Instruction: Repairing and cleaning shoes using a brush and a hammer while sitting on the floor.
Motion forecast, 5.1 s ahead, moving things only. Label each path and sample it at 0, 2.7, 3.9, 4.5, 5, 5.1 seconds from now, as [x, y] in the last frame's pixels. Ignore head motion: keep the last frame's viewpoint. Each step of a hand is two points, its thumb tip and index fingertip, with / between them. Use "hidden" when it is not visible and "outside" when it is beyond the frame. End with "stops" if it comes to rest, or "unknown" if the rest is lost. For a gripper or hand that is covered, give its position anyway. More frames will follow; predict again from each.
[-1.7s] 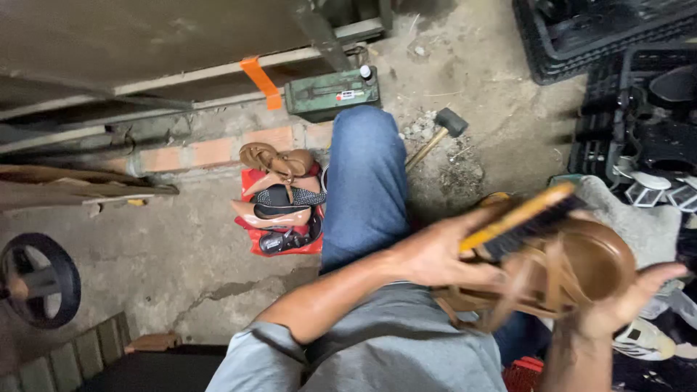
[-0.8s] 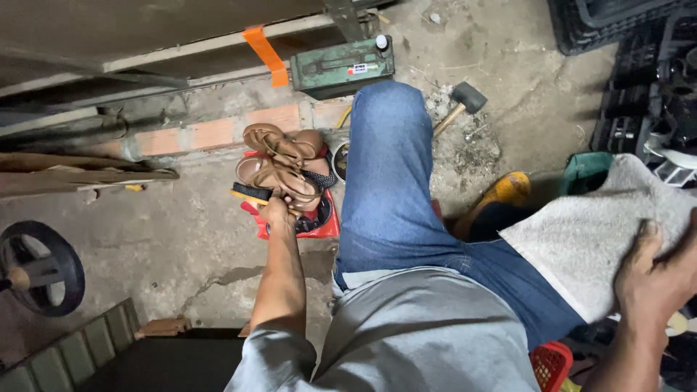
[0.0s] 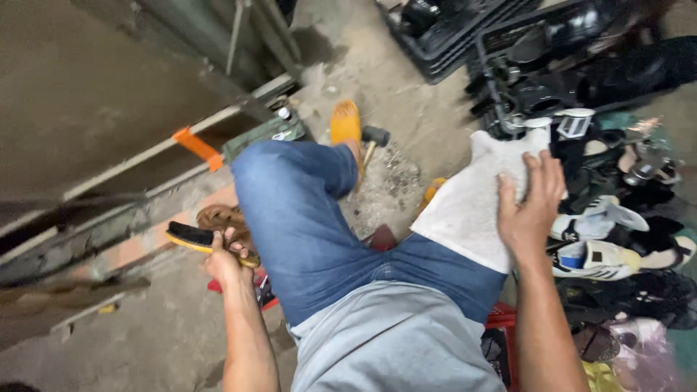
yellow shoe brush: [205, 242] [289, 200] hidden hidden hidden hidden
black heeled slide sandal: hidden hidden [512, 174] [503, 148] [503, 153] [503, 145]
left hand: [222, 234]/[224, 236] [284, 221]/[288, 233] [474, 164]/[490, 136] [363, 174]/[348, 166] [363, 159]/[351, 159] [364, 147]/[358, 145]
right hand: [505, 179]/[525, 157] [605, 137]/[620, 135] [518, 201]/[543, 183] [499, 170]/[527, 161] [498, 172]/[527, 164] [499, 161]/[526, 160]

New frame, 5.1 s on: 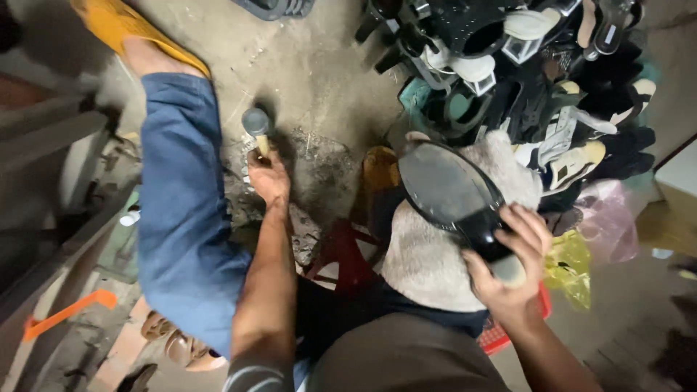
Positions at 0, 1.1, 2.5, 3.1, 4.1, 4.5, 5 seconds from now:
rubber mallet with wooden handle: [257, 124] [487, 340] [438, 310] [441, 275] [430, 256] [429, 259] [439, 262]
black heeled slide sandal: [460, 207] [510, 243] [508, 257] [505, 257] [510, 220] [530, 248] [513, 257]
left hand: [270, 151]/[260, 151] [460, 358]/[473, 339] [431, 328]/[431, 315] [424, 312]/[424, 311] [409, 288]/[414, 268] [401, 295]/[404, 289] [411, 299]/[414, 300]
right hand: [463, 245]/[497, 233] [495, 289]/[546, 274] [509, 297]/[547, 270] [514, 296]/[549, 263] [546, 231]/[559, 211] [564, 230]/[570, 209] [532, 247]/[542, 215]

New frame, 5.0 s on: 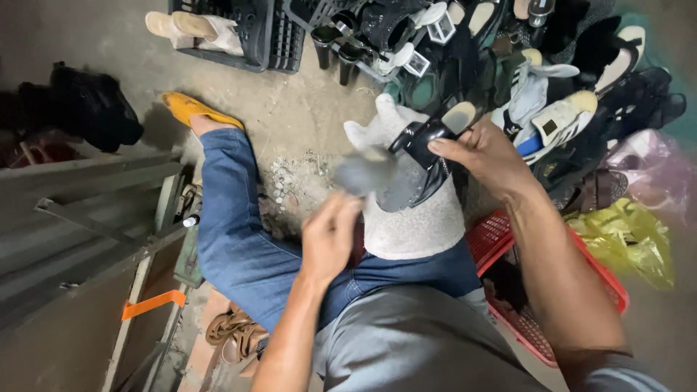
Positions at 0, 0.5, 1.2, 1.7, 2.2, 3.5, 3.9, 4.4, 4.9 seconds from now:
rubber mallet with wooden handle: [363, 173] [363, 160] [351, 120] [375, 136] [342, 106] [378, 215] [394, 209] [337, 186] [379, 166]
black heeled slide sandal: [423, 158] [415, 163] [413, 163] [413, 165] [413, 167] [437, 161] [432, 164] [414, 172] [418, 161]
left hand: [347, 207]/[354, 211] [351, 194]/[352, 179] [342, 161]/[349, 142] [365, 168]/[363, 151] [351, 153]/[358, 141] [365, 240]/[366, 220] [373, 240]/[366, 218] [333, 224]/[336, 218] [361, 204]/[362, 178]
right hand: [427, 141]/[433, 117] [431, 155]/[442, 132] [414, 162]/[428, 136] [413, 163]/[424, 134] [416, 168]/[425, 141] [449, 154]/[478, 145] [480, 124]/[480, 127] [419, 230]/[411, 228] [413, 218]/[445, 172]

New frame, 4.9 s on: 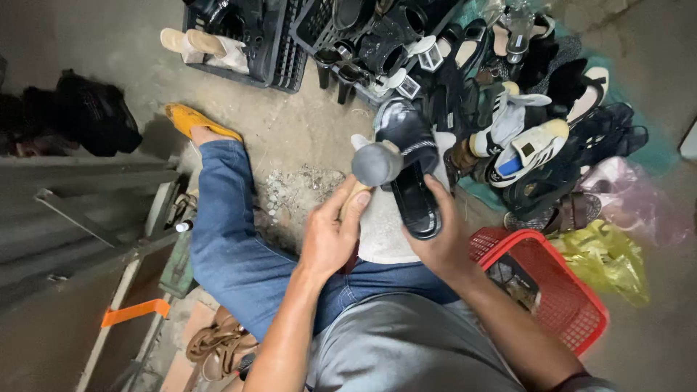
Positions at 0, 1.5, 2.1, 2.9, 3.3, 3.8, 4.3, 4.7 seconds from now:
rubber mallet with wooden handle: [376, 166] [382, 147] [350, 155] [341, 124] [379, 141] [382, 170] [369, 220] [358, 185]
black heeled slide sandal: [411, 166] [428, 202] [424, 179] [398, 166] [399, 158] [364, 130] [375, 144] [381, 141]
left hand: [358, 200]/[359, 176] [368, 174]/[371, 169] [348, 190]/[350, 192] [337, 159]/[344, 163] [362, 170]/[367, 157] [362, 199]/[366, 215] [361, 229]/[357, 249] [351, 216]/[356, 238]
right hand: [405, 220]/[435, 175] [444, 242]/[447, 212] [427, 207]/[438, 198] [407, 190]/[422, 185] [402, 167]/[421, 171] [383, 159]/[400, 164] [380, 168]/[401, 159] [386, 173]/[406, 158]

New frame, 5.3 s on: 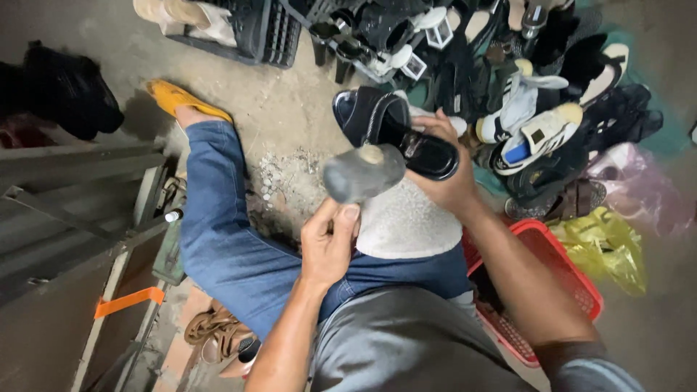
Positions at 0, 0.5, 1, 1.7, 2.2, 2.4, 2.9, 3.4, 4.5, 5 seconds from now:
yellow shoe brush: hidden hidden hidden hidden hidden hidden hidden [191, 287] [243, 276] [235, 276]
rubber mallet with wooden handle: [363, 174] [382, 171] [379, 160] [379, 162] [312, 149] [283, 154] [280, 145] [277, 154] stops
black heeled slide sandal: [394, 133] [449, 123] [433, 137] [425, 132] [424, 128] [415, 114] [435, 109] [401, 139] [394, 133] [404, 138]
left hand: [352, 204]/[355, 227] [403, 228]/[377, 206] [388, 200]/[377, 182] [365, 198]/[362, 176] [307, 178]/[314, 174] [287, 186]/[286, 177] [298, 193]/[282, 166] [258, 207]/[241, 188] [268, 280]/[237, 285] [250, 287]/[222, 287]
right hand: [401, 164]/[419, 146] [456, 191]/[447, 171] [414, 206]/[432, 175] [416, 197]/[428, 166] [403, 183]/[434, 138] [397, 176]/[429, 128] [418, 170]/[449, 136] [397, 165]/[414, 133] [412, 165]/[425, 149] [429, 163]/[427, 142]

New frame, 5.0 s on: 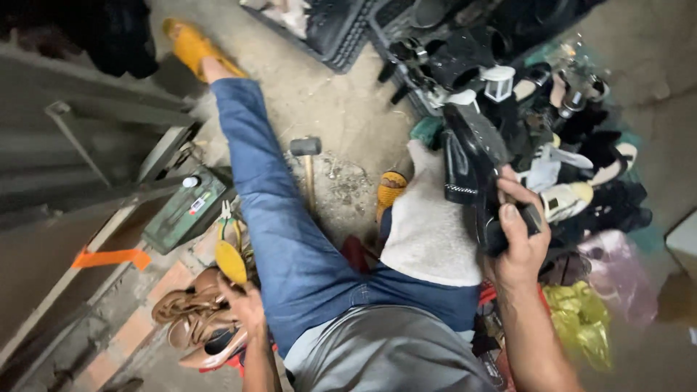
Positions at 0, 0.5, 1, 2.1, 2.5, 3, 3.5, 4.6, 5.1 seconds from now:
yellow shoe brush: [231, 262] [440, 228] [469, 222] [460, 166] [491, 193] [482, 203] [497, 218] [511, 220] [444, 157]
black heeled slide sandal: [482, 174] [475, 210] [489, 233] [502, 206] [499, 217] [503, 213] [498, 202] [519, 207] [507, 205]
left hand: [244, 277]/[215, 271] [409, 254]/[407, 220] [439, 245]/[448, 215] [450, 208]/[453, 171] [459, 211]/[470, 183] [457, 222]/[470, 192] [473, 232]/[485, 211] [472, 249]/[483, 227] [431, 193]/[434, 158]
right hand: [505, 204]/[501, 184] [509, 229]/[490, 205] [521, 233]/[503, 219] [516, 255]/[527, 222] [522, 252]/[523, 215] [535, 238]/[523, 207] [537, 240]/[521, 209] [589, 228]/[531, 219] [582, 234]/[515, 218]

